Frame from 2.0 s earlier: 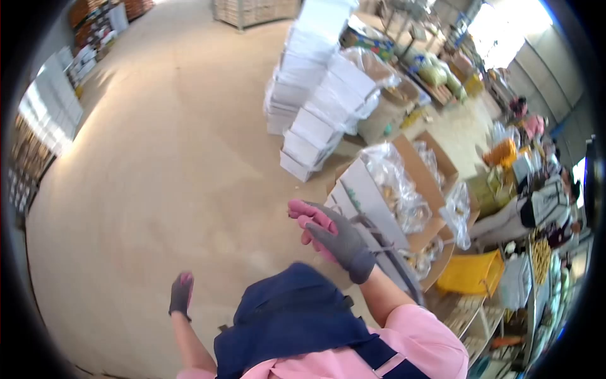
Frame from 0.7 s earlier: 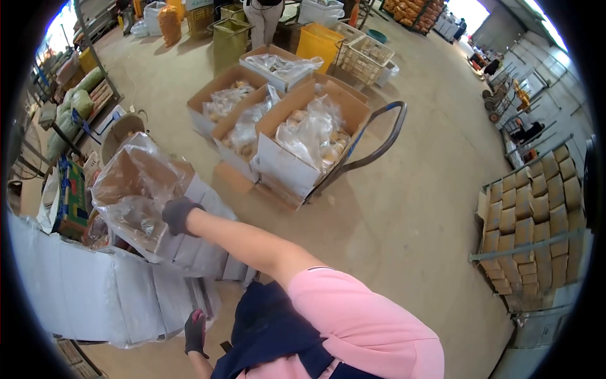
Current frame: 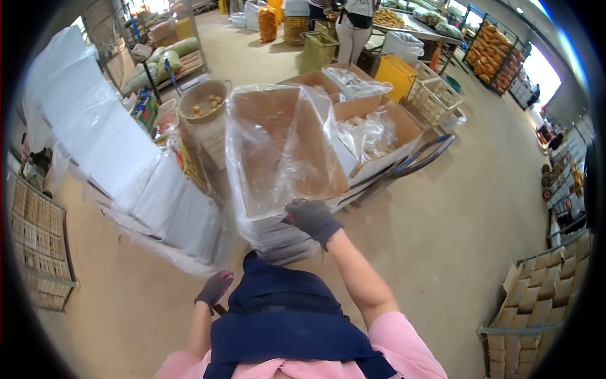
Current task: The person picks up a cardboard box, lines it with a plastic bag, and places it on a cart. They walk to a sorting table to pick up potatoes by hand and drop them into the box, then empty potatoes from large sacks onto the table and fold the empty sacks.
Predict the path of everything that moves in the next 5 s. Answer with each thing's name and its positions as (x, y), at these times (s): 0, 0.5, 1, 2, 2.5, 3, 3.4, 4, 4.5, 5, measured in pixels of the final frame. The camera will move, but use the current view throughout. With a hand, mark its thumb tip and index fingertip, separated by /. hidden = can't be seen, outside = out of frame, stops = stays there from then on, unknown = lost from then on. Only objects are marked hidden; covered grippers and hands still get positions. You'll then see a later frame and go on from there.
stack of white cardboard boxes: (284, 166) (311, 196) (323, 181) (431, 223) (444, 210) (466, 180) (483, 159) (477, 128) (472, 100) (472, 100)
clear plastic liner bag: (282, 156) (312, 193) (326, 179) (435, 227) (448, 207) (467, 178) (488, 155) (479, 126) (475, 99) (476, 98)
left hand: (231, 279)/(233, 278) (220, 211)/(222, 208) (251, 182)/(250, 185) (379, 213)/(373, 214) (396, 216)/(388, 217) (453, 197)/(446, 206) (460, 157)/(456, 161) (465, 125)/(461, 130) (467, 112)/(466, 115) (465, 109)/(463, 112)
right hand: (285, 219)/(291, 212) (371, 226)/(368, 214) (365, 239)/(376, 231) (469, 259)/(470, 258) (483, 239)/(484, 237) (504, 187)/(503, 184) (508, 184)/(508, 182) (506, 140)/(506, 141) (491, 99)/(491, 100) (488, 96)/(487, 97)

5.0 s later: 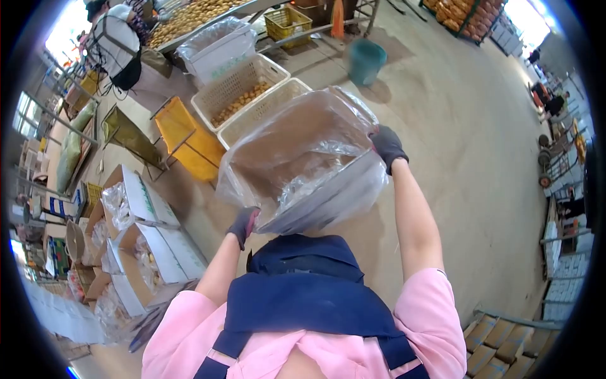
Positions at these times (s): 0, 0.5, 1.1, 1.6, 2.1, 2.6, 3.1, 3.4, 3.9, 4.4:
clear plastic liner bag: (303, 166) (300, 171) (324, 156) (314, 176) (314, 191) (297, 174) (296, 180) (306, 179) (313, 184) (316, 180)
left hand: (261, 211)/(262, 214) (201, 199)/(188, 189) (277, 88)/(273, 91) (307, 100)/(307, 104) (286, 133)/(288, 134) (231, 169)/(238, 170) (220, 173)/(218, 164) (239, 195)/(242, 190) (287, 204)/(287, 203) (293, 107)/(304, 113)
right hand: (370, 132)/(372, 132) (378, 154)/(402, 135) (418, 140)/(415, 136) (386, 160)/(381, 159) (384, 192)/(382, 191) (275, 246)/(283, 248) (263, 257)/(274, 263) (264, 241)/(276, 244) (275, 255)/(290, 255) (379, 204)/(381, 204)

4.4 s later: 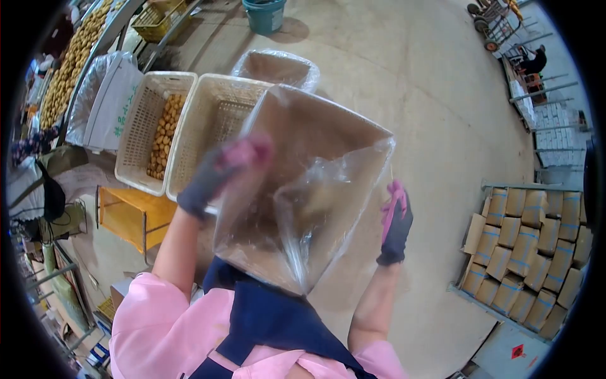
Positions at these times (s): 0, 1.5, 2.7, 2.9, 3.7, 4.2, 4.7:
thin elastic band: hidden (291, 356) (291, 143) (306, 131) hidden hidden hidden
left hand: (251, 154)/(262, 141) (283, 358)/(293, 344) (254, 108)/(252, 85) (285, 75)/(301, 74) (217, 136)/(217, 127) (415, 216)/(425, 206) (435, 148)/(438, 137)
right hand: (401, 194)/(397, 184) (305, 377)/(297, 365) (356, 190)/(378, 174) (353, 193)/(376, 176) (397, 257)/(398, 252) (411, 258)/(412, 250) (428, 204)/(426, 203)

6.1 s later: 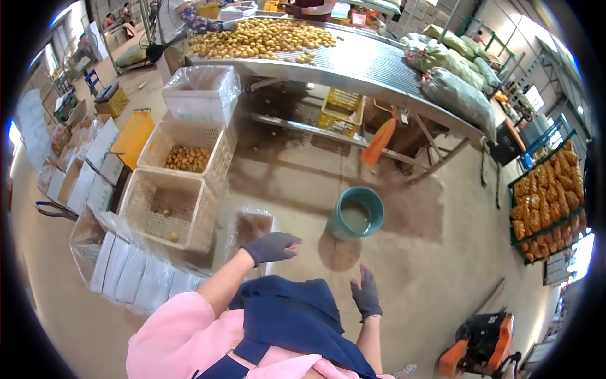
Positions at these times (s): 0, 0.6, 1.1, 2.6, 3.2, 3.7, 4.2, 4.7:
round yellow potato: hidden hidden hidden hidden hidden hidden (308, 37) (268, 28)
pile of loose potatoes: (260, 39) (260, 39) (260, 39) (260, 39) (267, 43) (262, 52) stops
left hand: (294, 254)/(296, 242) (289, 151)/(284, 148) (270, 80)/(266, 78) (265, 35)/(263, 33) (253, 42)/(251, 43) (260, 36)/(262, 39) (267, 41)/(271, 42) (261, 27)/(264, 28)
right hand: (352, 282)/(363, 265) (349, 142)/(348, 133) (323, 68)/(325, 59) (284, 37)/(283, 32) (268, 34)/(271, 33) (308, 45)/(313, 41) (302, 37)/(308, 36) (268, 25)/(268, 29)

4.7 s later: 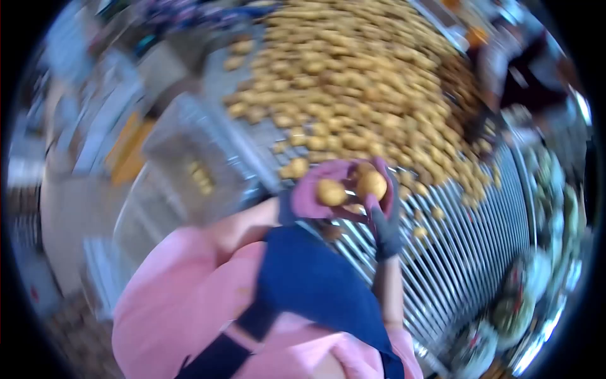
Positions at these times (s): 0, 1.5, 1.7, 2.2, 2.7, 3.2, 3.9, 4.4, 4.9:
pile of loose potatoes: (360, 90) (360, 90) (360, 90) (376, 103) (374, 111) (375, 107) (374, 93) (378, 93) (370, 105)
left hand: (347, 184)/(365, 168) (221, 148)/(212, 134) (306, 145)/(305, 115) (362, 102)/(357, 80) (374, 55)/(366, 38) (336, 65)/(338, 53) (363, 118)/(362, 106) (380, 67)/(378, 59) (385, 123)/(386, 111)
right hand: (370, 196)/(376, 165) (413, 203)/(432, 197) (370, 179)/(391, 170) (411, 157)/(421, 145) (413, 123)/(430, 107) (375, 160)/(386, 143) (389, 137)/(390, 135) (389, 140)/(390, 138) (448, 149)/(448, 145)

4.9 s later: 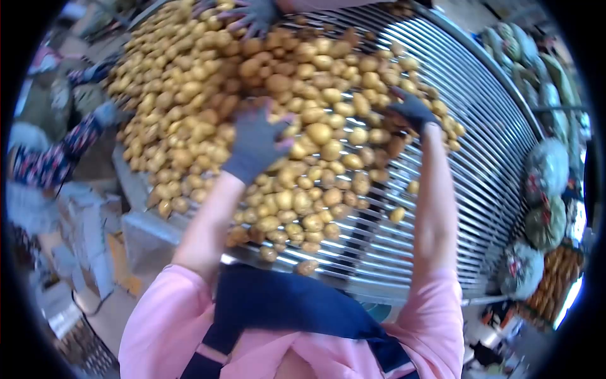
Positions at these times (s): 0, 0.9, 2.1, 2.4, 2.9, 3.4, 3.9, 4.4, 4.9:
long yellow potato: hidden (352, 189) (294, 215) hidden hidden hidden hidden hidden hidden
small round potato: hidden (356, 218) (293, 241) (224, 283) hidden hidden hidden hidden hidden
oval yellow potato: hidden hidden (237, 214) (201, 263) hidden hidden hidden hidden hidden
pile of loose potatoes: (270, 118) (242, 128) (242, 128) (242, 128) (242, 128) (230, 122) (242, 112) (243, 101) (248, 98)
left hand: (290, 139)/(285, 122) (287, 109)/(281, 92) (224, 215)/(245, 201) (183, 261)/(203, 246) (157, 271)/(148, 262) (288, 243)/(283, 209) (224, 188)/(219, 154) (210, 169)/(194, 149) (287, 190)/(292, 172)
right hand: (391, 108)/(389, 99) (349, 201)/(365, 172) (301, 225)/(297, 197) (223, 293)/(202, 278) (304, 228)/(305, 207) (335, 191)/(347, 169) (244, 172)/(257, 137) (384, 139)/(399, 124) (380, 233)/(389, 215)

